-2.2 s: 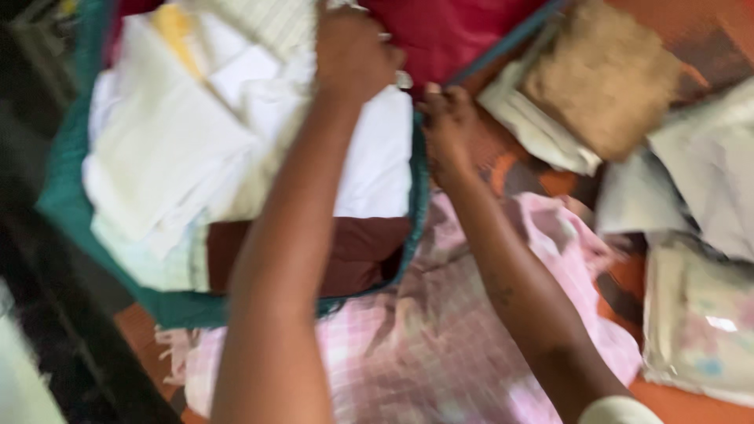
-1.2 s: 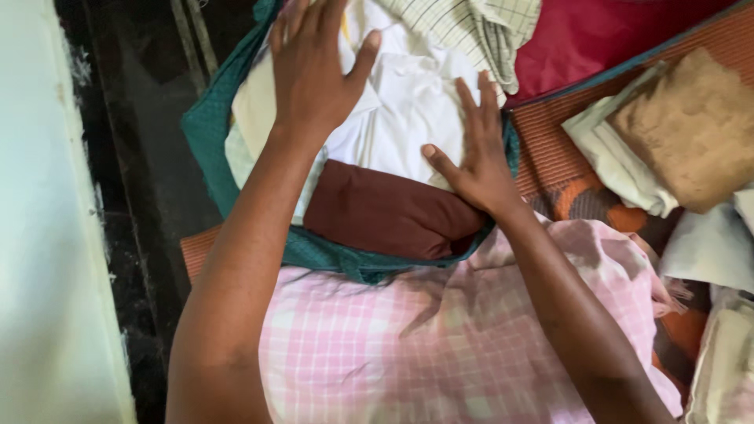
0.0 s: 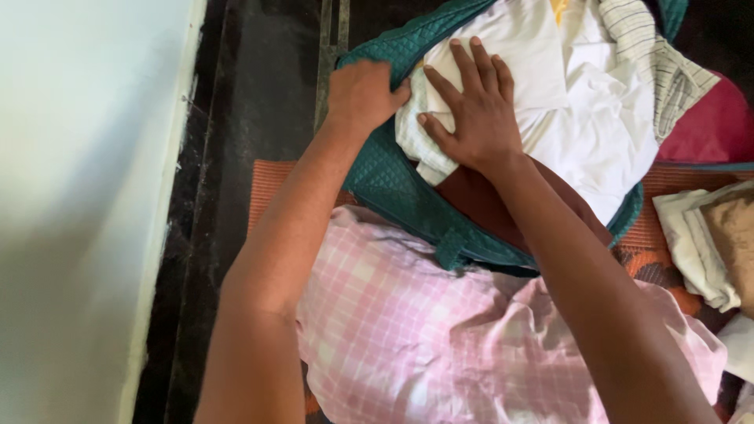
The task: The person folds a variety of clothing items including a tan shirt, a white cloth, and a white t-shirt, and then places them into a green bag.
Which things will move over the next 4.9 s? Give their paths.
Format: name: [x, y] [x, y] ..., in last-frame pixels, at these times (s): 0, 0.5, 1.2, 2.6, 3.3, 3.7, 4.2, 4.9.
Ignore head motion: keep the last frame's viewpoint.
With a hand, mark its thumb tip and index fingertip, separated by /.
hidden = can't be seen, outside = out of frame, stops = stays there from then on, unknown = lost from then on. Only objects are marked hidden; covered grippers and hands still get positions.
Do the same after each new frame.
tan printed shirt: [733, 247] [733, 247] [733, 247] outside [743, 368] [634, 349] [670, 356] [702, 399]
left hand: [407, 82]/[384, 82] [397, 109]/[388, 105] [724, 305]/[730, 281] [739, 285]/outside [656, 270]/[716, 293] [601, 298]/[654, 316] [601, 341]/[632, 349] [548, 287]/[577, 300]
right hand: [423, 117]/[429, 68] [437, 111]/[446, 63] [713, 262]/[750, 235] outside outside [736, 388]/outside [602, 356]/[682, 297] outside

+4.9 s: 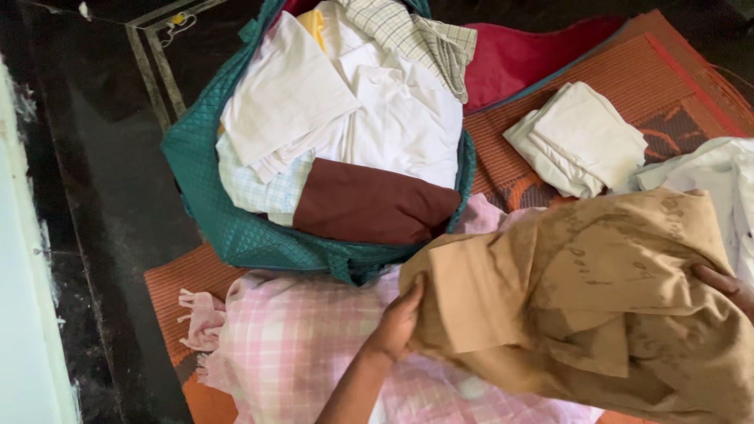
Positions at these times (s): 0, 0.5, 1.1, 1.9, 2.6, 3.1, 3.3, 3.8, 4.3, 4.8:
tan printed shirt: [583, 300] [542, 306] [529, 309] [570, 313] [548, 307] [573, 319] [592, 317] [575, 300] [678, 311] [666, 301]
left hand: [421, 277]/[452, 273] [434, 304]/[434, 298] [427, 298]/[428, 287] [435, 303]/[442, 290] [436, 305]/[422, 278] [498, 303]/[482, 275] [513, 316]/[505, 300] [551, 315]/[553, 277] [570, 340]/[587, 308] [530, 306]/[541, 280]
right hand: [707, 279]/[677, 265] [635, 277]/[615, 266] [582, 297]/[590, 258] [459, 337]/[465, 275] [605, 259]/[588, 248] [561, 265]/[541, 259] [518, 318]/[511, 264] [599, 287]/[601, 260] outside outside

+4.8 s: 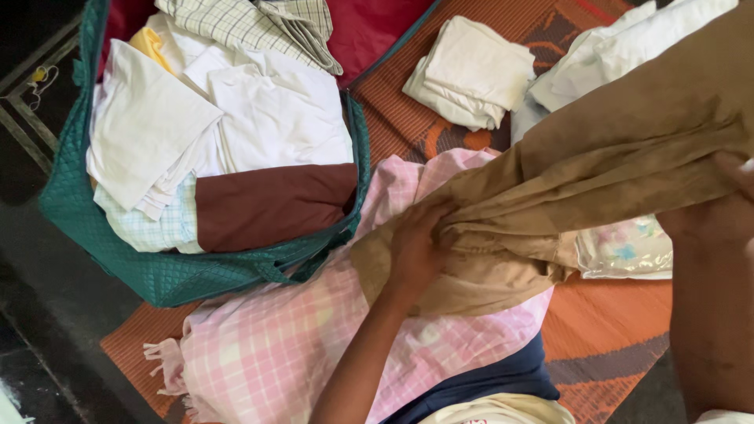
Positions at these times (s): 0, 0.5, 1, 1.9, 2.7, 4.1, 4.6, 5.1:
tan printed shirt: [554, 183] [543, 194] [539, 203] [460, 232] [469, 251] [341, 182] [161, 91] [151, 96]
left hand: [456, 231]/[455, 204] [455, 247]/[445, 211] [417, 226]/[421, 199] [375, 264]/[361, 239] [505, 313]/[503, 295] [143, 295]/[225, 236] [6, 144]/[37, 122] [77, 156]/[101, 156]
right hand: [715, 139]/[705, 91] [686, 160]/[684, 127] [602, 207]/[613, 173] [519, 210]/[524, 196] [550, 216]/[519, 189] [453, 89]/[440, 70] [232, 3]/outside [149, 39]/[121, 16]

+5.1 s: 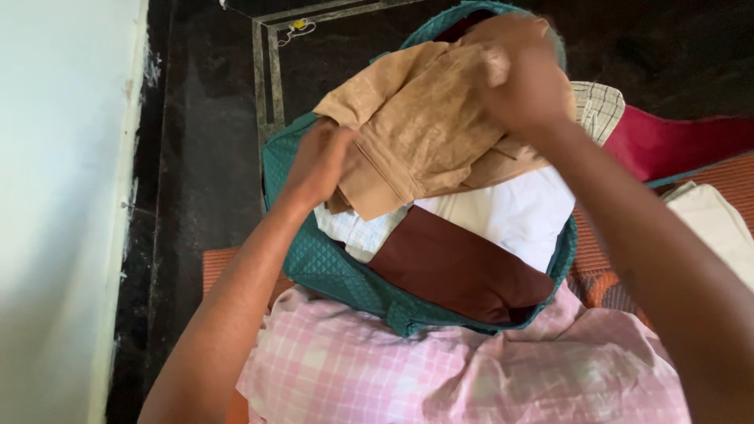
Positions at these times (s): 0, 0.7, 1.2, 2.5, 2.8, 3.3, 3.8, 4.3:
tan printed shirt: [430, 118] [458, 111] [466, 110] [439, 126] [449, 121] [451, 115] [460, 114] [452, 113]
left hand: [344, 128]/[351, 133] [334, 105]/[330, 84] [340, 99]/[331, 95] [448, 106]/[414, 61] [450, 97]/[410, 55] [444, 88]/[410, 54] [444, 87]/[414, 51] [444, 88]/[413, 49]
right hand: [471, 78]/[467, 52] [382, 148]/[365, 109] [347, 125]/[364, 111] [477, 65]/[489, 60] [504, 73]/[506, 62] [539, 125]/[555, 105] [577, 113]/[610, 93] [539, 105]/[554, 107]

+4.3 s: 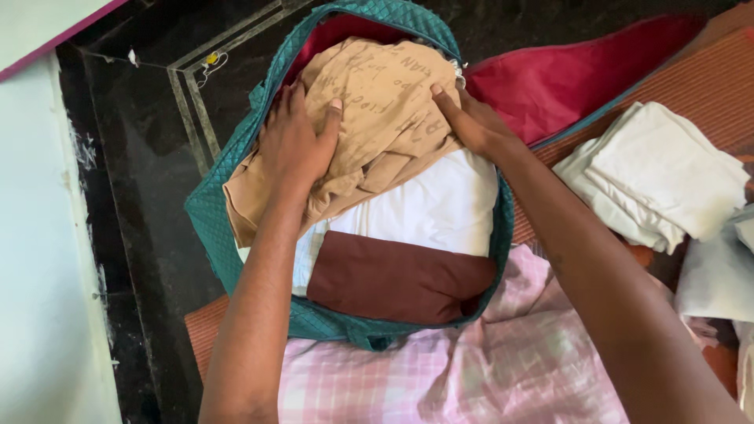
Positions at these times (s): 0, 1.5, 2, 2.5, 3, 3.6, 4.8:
tan printed shirt: [359, 124] [334, 154] [334, 143] [351, 119] [348, 127] [338, 129] [335, 131]
left hand: [337, 105]/[296, 78] [207, 177]/[187, 175] [242, 188]/[232, 183] [251, 186]/[240, 184] [258, 182]/[252, 185] [259, 150]/[251, 147] [326, 149]/[299, 120]
right hand: [436, 88]/[461, 77] [249, 217]/[238, 188] [262, 224]/[244, 191] [257, 207]/[255, 176] [289, 220]/[265, 180] [312, 174]/[296, 136] [390, 116]/[414, 64]

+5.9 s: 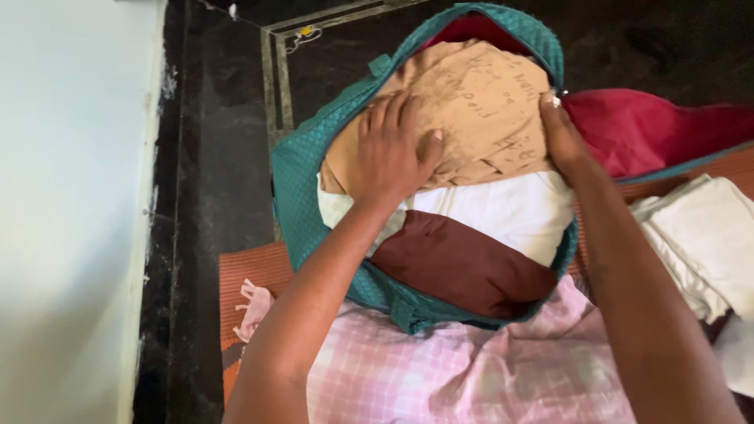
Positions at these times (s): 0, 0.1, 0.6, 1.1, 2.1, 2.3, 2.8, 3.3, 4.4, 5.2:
folded white cloth: [709, 238] [709, 238] [709, 238] [709, 238] [709, 238] [709, 238] [709, 238] [709, 238] [707, 249] [626, 359]
left hand: [436, 132]/[414, 94] [437, 132]/[416, 94] [439, 130]/[419, 94] [439, 151]/[430, 115] [465, 221]/[466, 200] [462, 221]/[463, 199] [470, 242]/[472, 223] [499, 267]/[501, 232] [651, 290]/[658, 267] [582, 314]/[639, 321]
right hand: [548, 96]/[542, 100] [551, 97]/[543, 100] [500, 126]/[535, 92] [487, 259]/[519, 173] [533, 142]/[557, 127] [524, 160]/[551, 135] [489, 277]/[534, 199] [484, 287]/[528, 223] [707, 273]/[713, 249] [735, 403]/[748, 366]

